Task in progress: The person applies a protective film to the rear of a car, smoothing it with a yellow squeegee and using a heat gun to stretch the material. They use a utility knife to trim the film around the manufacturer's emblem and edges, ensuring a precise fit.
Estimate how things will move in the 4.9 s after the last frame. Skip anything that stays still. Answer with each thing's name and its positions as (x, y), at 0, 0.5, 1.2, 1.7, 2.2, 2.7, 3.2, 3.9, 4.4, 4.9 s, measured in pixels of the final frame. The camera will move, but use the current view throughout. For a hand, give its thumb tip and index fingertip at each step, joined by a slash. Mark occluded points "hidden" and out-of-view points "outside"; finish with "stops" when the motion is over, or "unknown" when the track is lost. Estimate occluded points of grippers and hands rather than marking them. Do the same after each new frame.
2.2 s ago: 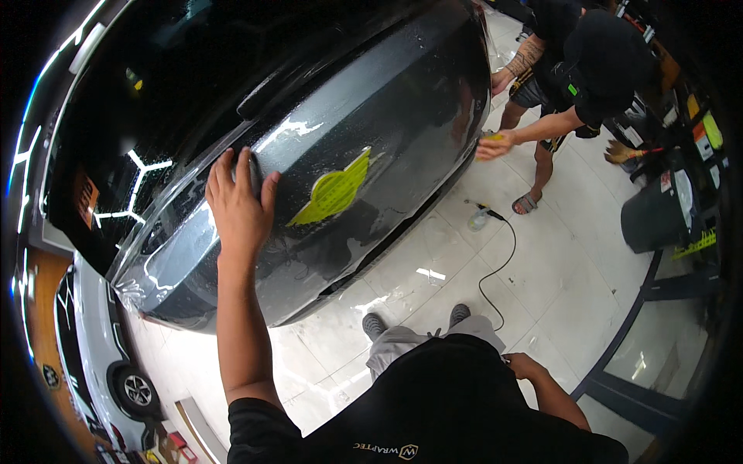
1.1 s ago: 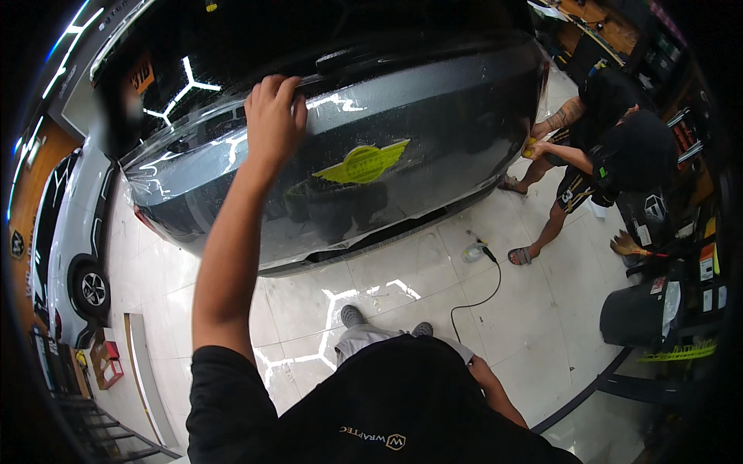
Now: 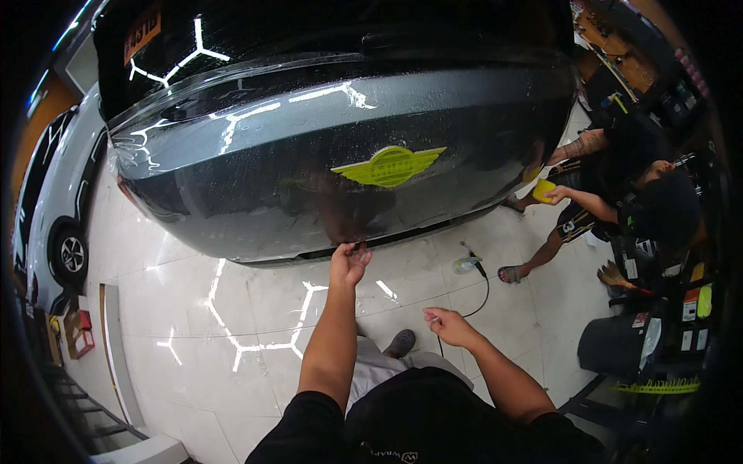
clear protective film: (348, 157) (351, 163) (353, 151) (349, 140) (342, 139) (340, 143) (347, 134) (343, 141) (330, 140) (343, 134)
left hand: (351, 244)/(350, 241) (353, 251)/(349, 243) (359, 268)/(357, 264) (361, 240)/(356, 243) (364, 248)/(361, 257) (370, 252)/(363, 257) (365, 246)/(359, 252) (370, 255)/(362, 261) (372, 254)/(366, 260) (367, 245)/(361, 252)
right hand: (431, 322)/(426, 312) (432, 288)/(429, 280) (417, 249)/(414, 244) (424, 244)/(418, 235) (427, 202)/(399, 187) (426, 198)/(405, 188) (434, 227)/(429, 238) (434, 192)/(405, 175) (439, 184)/(413, 168) (419, 212)/(395, 214)

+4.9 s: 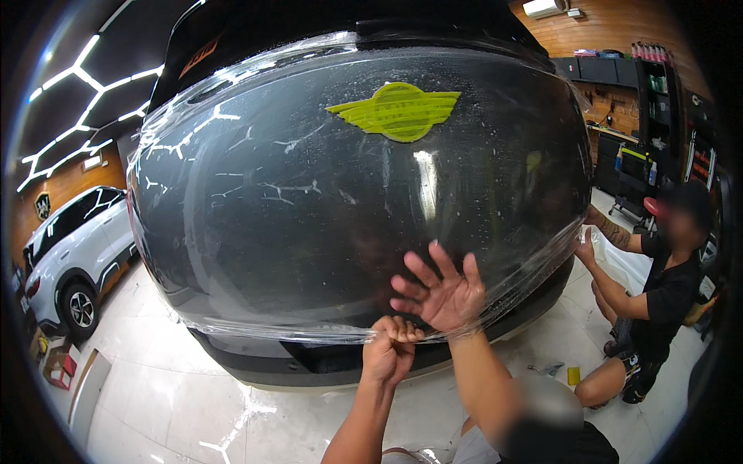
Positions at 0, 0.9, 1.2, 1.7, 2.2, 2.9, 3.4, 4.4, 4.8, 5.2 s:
clear protective film: (366, 191) (383, 191) (377, 187) (379, 188) (379, 199) (372, 198) (398, 193) (363, 210) (360, 209) (365, 205)
left hand: (401, 326)/(393, 337) (392, 322)/(386, 331) (382, 308)/(379, 309) (386, 312)/(381, 309) (386, 309)/(380, 308) (388, 338)/(386, 333) outside outside outside outside
right hand: (472, 256)/(436, 245) (476, 306)/(482, 315) (471, 309)/(473, 307) (505, 440)/(510, 429) (434, 314)/(422, 301) (419, 304)/(422, 296) (406, 316)/(408, 310) (426, 308)/(429, 304) (430, 307)/(431, 303) (425, 312)/(427, 308)

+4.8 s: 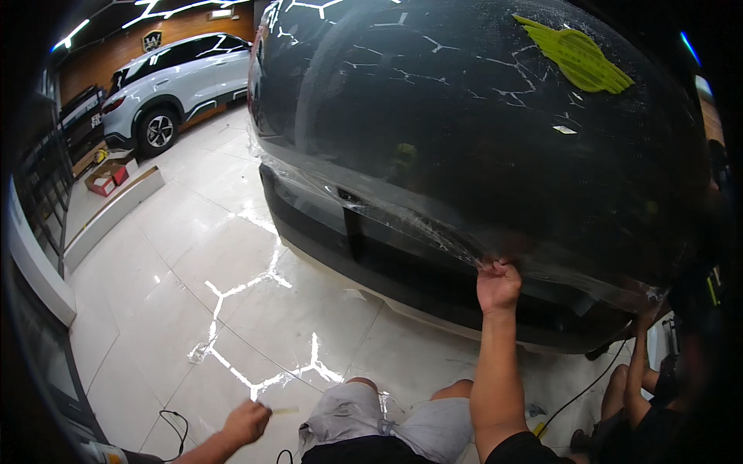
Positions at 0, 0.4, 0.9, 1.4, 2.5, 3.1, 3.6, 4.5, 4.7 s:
clear protective film: (488, 133) (496, 133) (513, 136) (532, 137) (528, 130) (505, 116) (493, 122) (498, 120) (500, 127)
yellow squeegee: (282, 411) (404, 421) (429, 414) (429, 414) (661, 316) (403, 131) (586, 180) (383, 206) (648, 291)
left hand: (272, 419)/(274, 417) (354, 434)/(363, 433) (455, 268)/(456, 254) (463, 249)/(463, 244) (466, 242)/(466, 242) (463, 247)/(464, 249) (472, 246)/(476, 248) (480, 245)/(481, 244) (481, 248)/(483, 248)
right hand: (497, 265)/(501, 262) (490, 267)/(494, 264) (485, 263)/(493, 256) (492, 303)/(500, 279) (666, 329)/(677, 328) (445, 159)/(451, 136) (584, 210)/(602, 185) (425, 239)/(430, 215) (629, 290)/(643, 280)

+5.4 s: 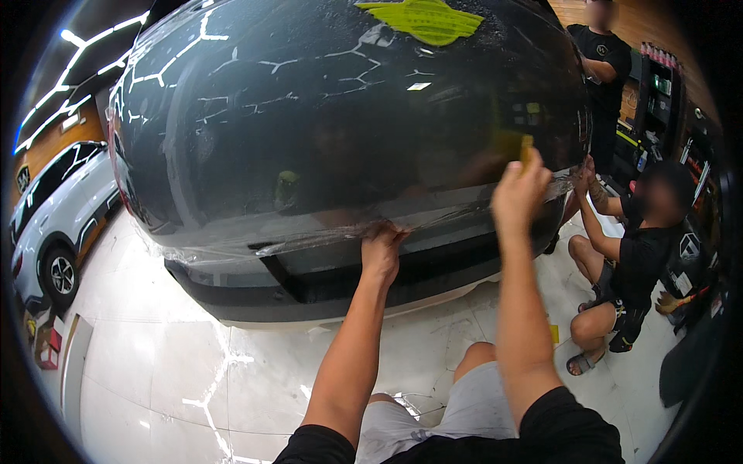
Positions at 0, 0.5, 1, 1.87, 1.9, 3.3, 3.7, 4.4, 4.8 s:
clear protective film: (360, 116) (357, 141) (384, 130) (384, 130) (384, 130) (384, 130) (384, 130) (402, 137) (398, 136)
yellow squeegee: (527, 154) (491, 190) (489, 204) (397, 378) (386, 387) (381, 335) (536, 187) (486, 213) (445, 188)
left hand: (393, 226)/(394, 224) (366, 268)/(372, 261) (329, 438)/(331, 436) (451, 329)/(434, 334) (426, 359)/(407, 361) (452, 245)/(404, 248) outside outside/(412, 7) outside/(420, 6)
right hand: (498, 171)/(509, 156) (456, 218)/(473, 189) (469, 226)/(486, 201) (446, 403)/(431, 365) (467, 427)/(454, 398) (477, 316)/(469, 275) (571, 79)/(555, 83) (512, 105)/(497, 111) (484, 92)/(477, 83)

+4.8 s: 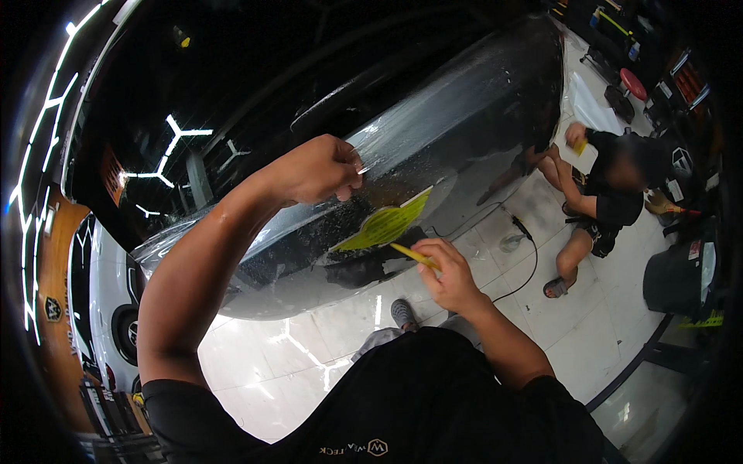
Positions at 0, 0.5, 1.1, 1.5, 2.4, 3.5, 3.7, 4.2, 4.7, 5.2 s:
clear protective film: (371, 203) (376, 198) (374, 199) (372, 198) (374, 191) (350, 213) (342, 206) (347, 209) (368, 189) (368, 189)
yellow squeegee: (414, 255) (390, 273) (435, 229) (447, 218) (535, 122) (340, 192) (329, 181) (318, 178) (383, 176) (536, 81)
left hand: (358, 178)/(356, 180) (345, 162)/(343, 173) (329, 160)/(329, 153) (320, 159)/(321, 151) (305, 145)/(313, 136) (329, 145)/(329, 129) (326, 141)/(321, 127) (309, 209)/(303, 197) (307, 197)/(303, 168) (308, 194)/(304, 168)
right hand: (424, 269)/(420, 253) (407, 277)/(398, 265) (442, 239)/(436, 226) (452, 226)/(449, 210) (530, 132)/(540, 117) (353, 201)/(336, 183) (343, 181)/(321, 162) (334, 179)/(322, 161) (396, 187)/(384, 160) (536, 74)/(545, 69)

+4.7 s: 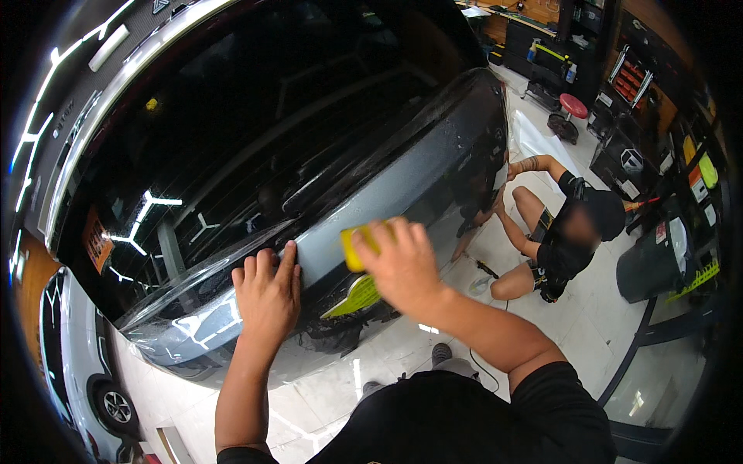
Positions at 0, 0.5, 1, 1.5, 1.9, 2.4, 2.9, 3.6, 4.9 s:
yellow squeegee: (363, 246) (485, 138) (493, 122) (294, 288) (381, 237) (394, 214) (377, 229) (396, 242) (405, 198)
left hand: (296, 270)/(290, 244) (296, 267)/(291, 243) (297, 267)/(294, 242) (276, 259)/(275, 240) (196, 358)/(199, 345) (194, 399)/(197, 390) (219, 408)/(219, 397) (258, 419)/(259, 411) (281, 420)/(280, 412)
right hand: (375, 254)/(363, 231) (484, 132)/(491, 125) (490, 117)/(499, 112) (308, 276)/(323, 247) (375, 232)/(390, 224) (376, 214)/(397, 200) (363, 234)/(375, 211) (382, 258)/(385, 249) (395, 224)/(397, 203)

